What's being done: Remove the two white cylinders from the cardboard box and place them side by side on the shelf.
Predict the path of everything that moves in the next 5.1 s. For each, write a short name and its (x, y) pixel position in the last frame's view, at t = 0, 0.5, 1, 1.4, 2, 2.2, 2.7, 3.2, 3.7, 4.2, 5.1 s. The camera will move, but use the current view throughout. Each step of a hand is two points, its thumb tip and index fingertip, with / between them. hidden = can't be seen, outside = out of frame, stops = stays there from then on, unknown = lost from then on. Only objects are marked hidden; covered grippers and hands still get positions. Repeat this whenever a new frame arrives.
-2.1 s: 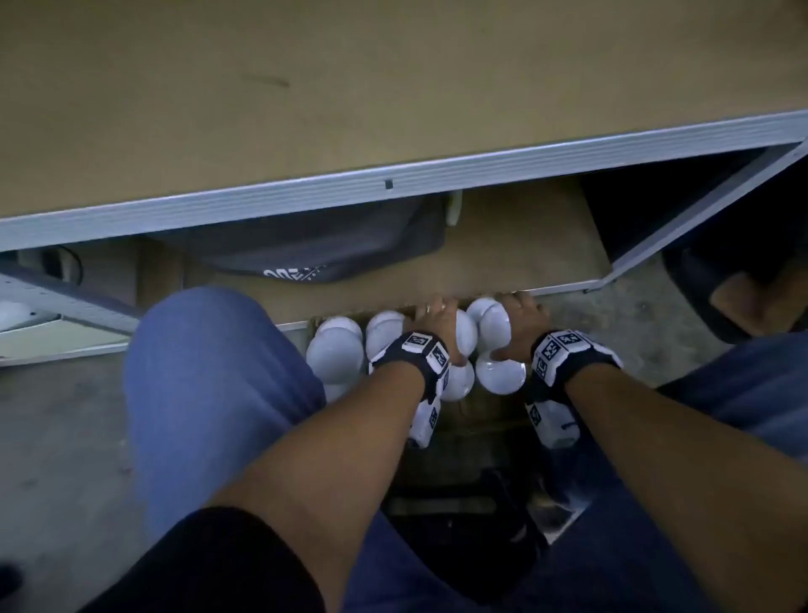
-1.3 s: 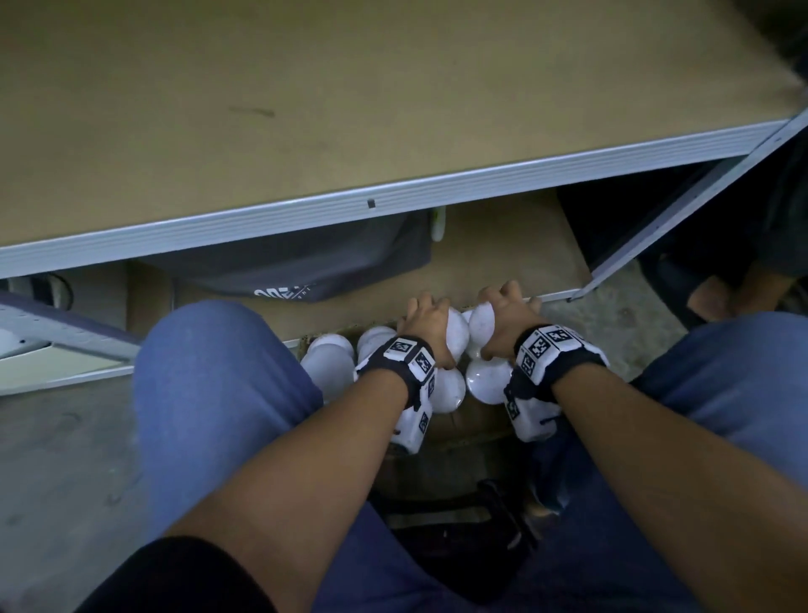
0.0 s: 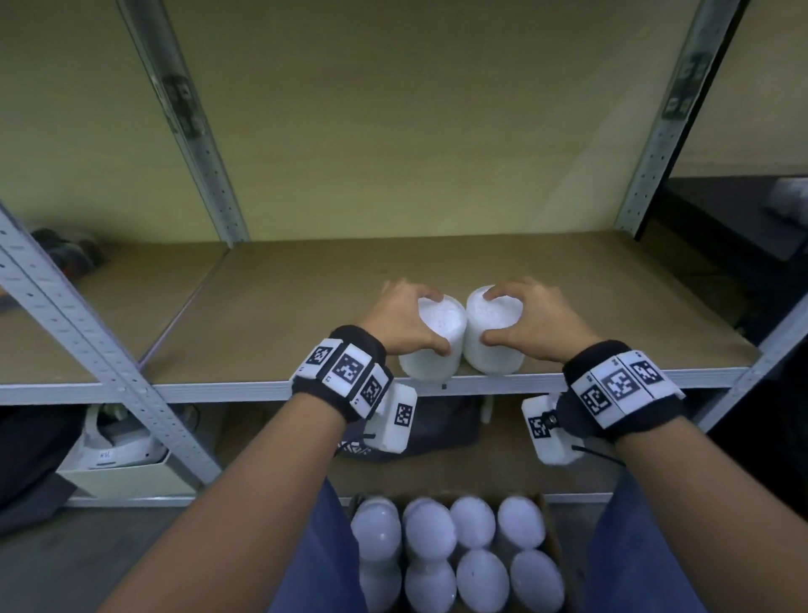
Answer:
white cylinder: (433, 339) (440, 339) (442, 339) (447, 331) (494, 273) (504, 258) (516, 237) (515, 232) (505, 233) stops
white cylinder: (494, 330) (493, 334) (497, 336) (497, 330) (534, 273) (540, 256) (545, 235) (548, 231) stops
left hand: (451, 350)/(441, 298) (452, 346)/(440, 302) (458, 339)/(445, 287) (440, 328)/(451, 307) (493, 266)/(499, 252) (502, 250)/(507, 237) (513, 227)/(517, 217) (516, 228)/(518, 206) (507, 278)/(507, 256) (450, 434)/(447, 412) (389, 565)/(384, 498)
right hand: (477, 339)/(481, 301) (480, 340)/(487, 301) (485, 336)/(492, 296) (497, 328)/(493, 312) (538, 268)/(537, 257) (544, 251)/(543, 243) (551, 227)/(550, 223) (552, 224)/(554, 209) (543, 280)/(541, 266) (484, 420)/(483, 411) (416, 568)/(417, 498)

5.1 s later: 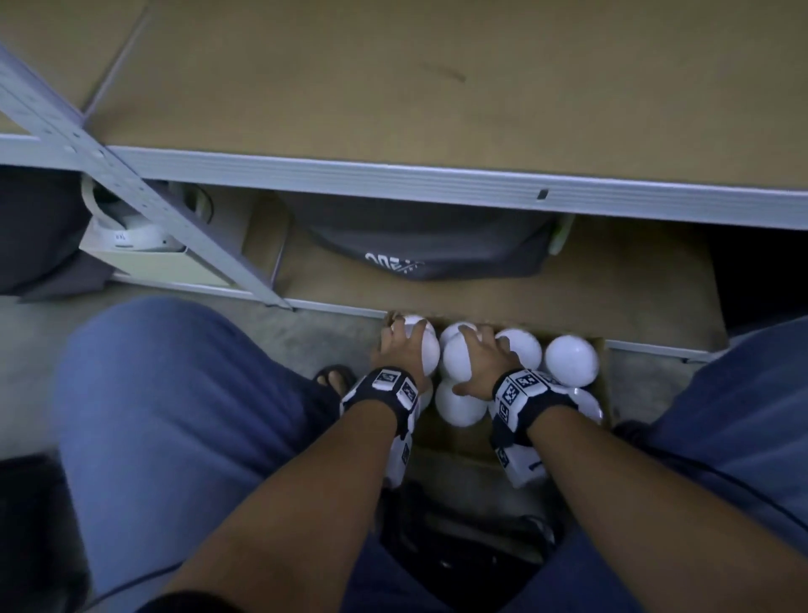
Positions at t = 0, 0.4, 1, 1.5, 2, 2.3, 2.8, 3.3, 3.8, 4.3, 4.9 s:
white cylinder: (420, 349) (423, 354) (452, 307) (512, 197) (527, 87) (531, 86) (547, 76) (541, 40) outside outside outside
white cylinder: (461, 358) (461, 360) (495, 311) (639, 208) (649, 89) (642, 93) (657, 84) (647, 38) outside outside outside
left hand: (422, 384)/(423, 322) (428, 388)/(425, 330) (454, 362)/(457, 282) (538, 250)/(560, 99) (571, 88)/outside (568, 91)/outside (557, 65)/(571, 38) (529, 4)/outside outside outside outside
right hand: (451, 393)/(460, 327) (457, 391)/(461, 331) (491, 356)/(495, 281) (636, 264)/(669, 94) (642, 91)/(668, 2) (635, 94)/(663, 12) (708, 86)/(681, 54) (714, 12)/(669, 2) outside outside outside

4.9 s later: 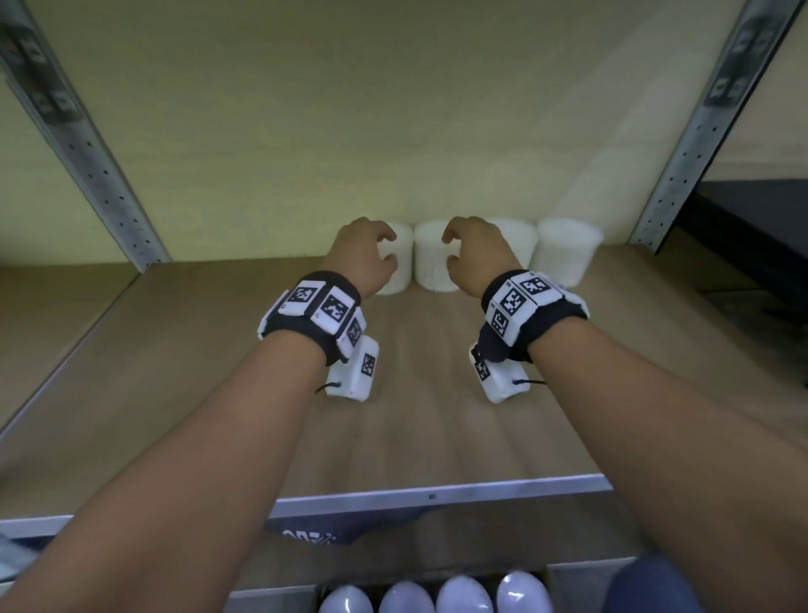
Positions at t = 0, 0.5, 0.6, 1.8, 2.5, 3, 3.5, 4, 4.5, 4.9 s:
white cylinder: outside outside outside outside outside outside outside (385, 534) (361, 489) (370, 507)
white cylinder: outside outside outside outside outside outside outside (514, 589) (463, 524) (466, 531)
left hand: (393, 255)/(393, 236) (427, 411)/(424, 369) (439, 469)/(438, 423) outside outside outside outside/(504, 541) (404, 536)/(405, 424) (391, 483)/(370, 391) (377, 473)/(379, 443)
right hand: (460, 256)/(448, 239) (488, 397)/(483, 365) (499, 452)/(493, 421) outside outside outside outside/(543, 535) (464, 509)/(461, 409) (436, 463)/(443, 397) (466, 459)/(462, 425)

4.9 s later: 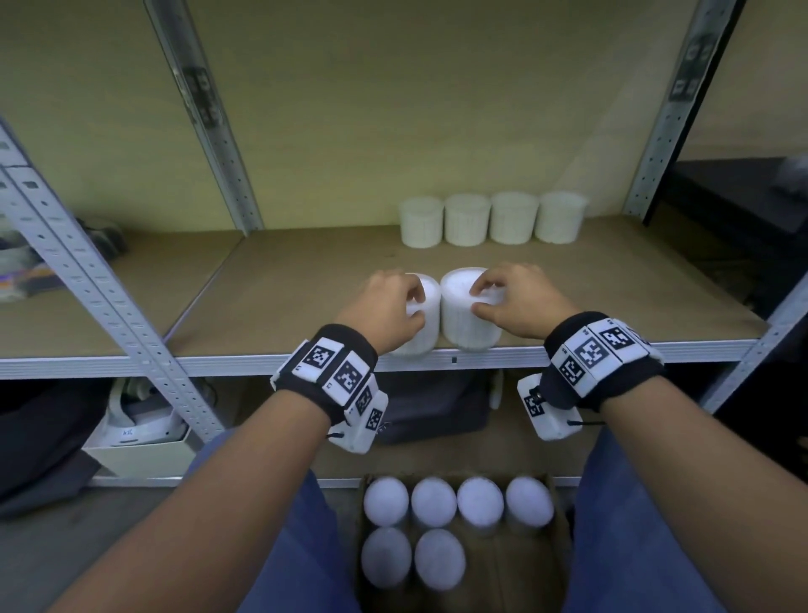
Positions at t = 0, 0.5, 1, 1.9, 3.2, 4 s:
white cylinder: (418, 313) (389, 301) (349, 274) (331, 234) (333, 225) (333, 225)
white cylinder: (468, 308) (437, 295) (391, 269) (365, 230) (377, 223) (377, 223)
left hand: (421, 307)/(422, 297) (389, 292)/(391, 281) (346, 269)/(350, 263) (329, 226)/(329, 222) (370, 292)/(366, 269) (416, 496)/(410, 478)
right hand: (474, 305)/(472, 294) (440, 289)/(439, 279) (392, 259)/(392, 252) (369, 219)/(368, 217) (428, 293)/(425, 274) (440, 499)/(443, 484)

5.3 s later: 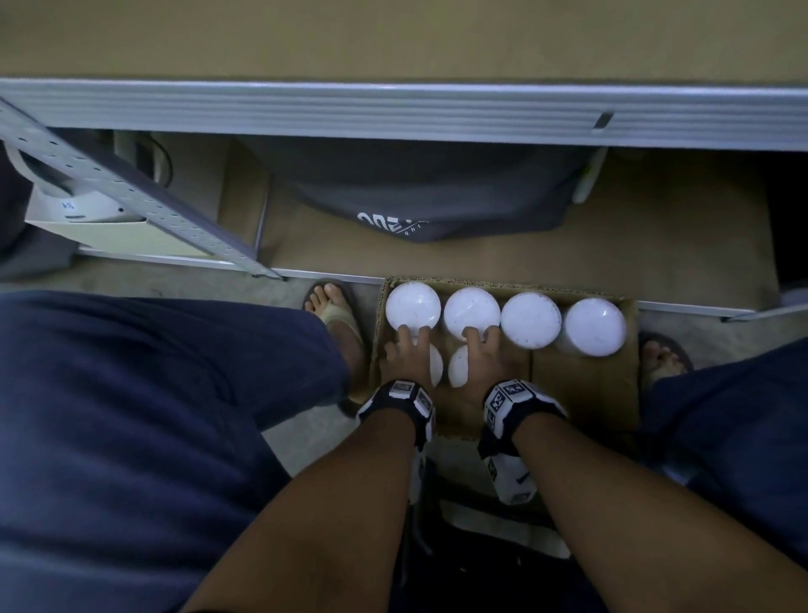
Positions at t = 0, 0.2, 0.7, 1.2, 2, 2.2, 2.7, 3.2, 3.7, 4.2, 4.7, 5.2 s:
white cylinder: (425, 365) (429, 359) (452, 314) (484, 236) outside outside outside outside outside outside outside outside
white cylinder: (465, 367) (469, 366) (496, 330) (647, 316) outside outside outside outside outside outside outside outside
left hand: (432, 383)/(426, 337) (440, 385)/(424, 331) (457, 354)/(442, 278) (518, 309)/(514, 142) outside outside outside outside outside outside outside outside
right hand: (439, 389)/(465, 340) (441, 393)/(467, 344) (483, 359)/(494, 284) (586, 335)/(615, 203) outside outside outside outside outside outside outside outside

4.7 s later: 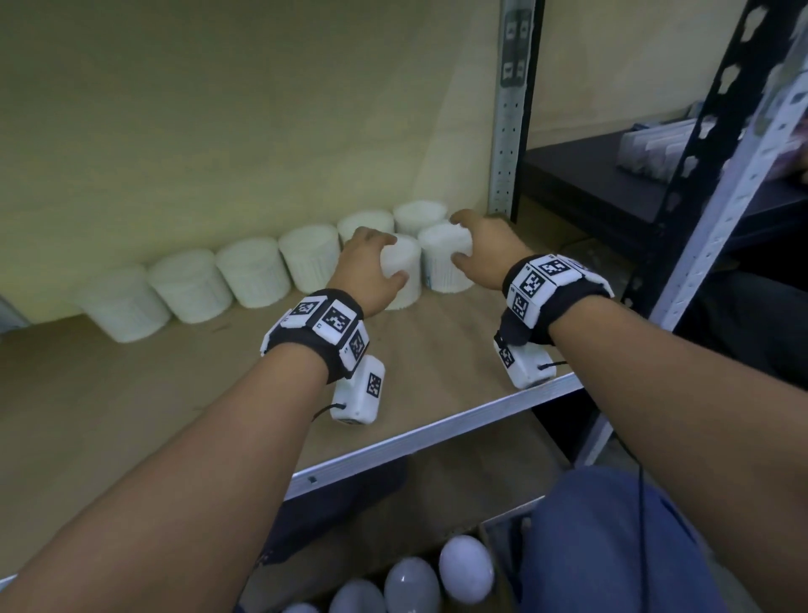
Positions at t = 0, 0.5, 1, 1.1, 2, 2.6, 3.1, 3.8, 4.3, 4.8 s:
white cylinder: (412, 588) (412, 588) (412, 588) (412, 588) (421, 589) (421, 593) (416, 566) (303, 490) (248, 425) (245, 431)
white cylinder: (466, 569) (466, 569) (466, 569) (466, 569) (458, 570) (461, 580) (457, 551) (392, 465) (321, 403) (318, 409)
left hand: (405, 273)/(392, 240) (420, 367)/(409, 328) (431, 575)/(423, 538) (424, 592)/(417, 555) outside/(428, 560) outside/(422, 563) outside/(411, 531) (303, 544)/(289, 420) (250, 444)/(227, 385) (235, 437)/(226, 393)
right hand: (454, 256)/(453, 221) (479, 367)/(475, 345) (486, 542)/(481, 533) (483, 556)/(481, 550) (464, 599)/(443, 544) outside/(449, 553) (464, 593)/(439, 516) (357, 527)/(350, 408) (288, 428)/(295, 373) (294, 411)/(298, 368)

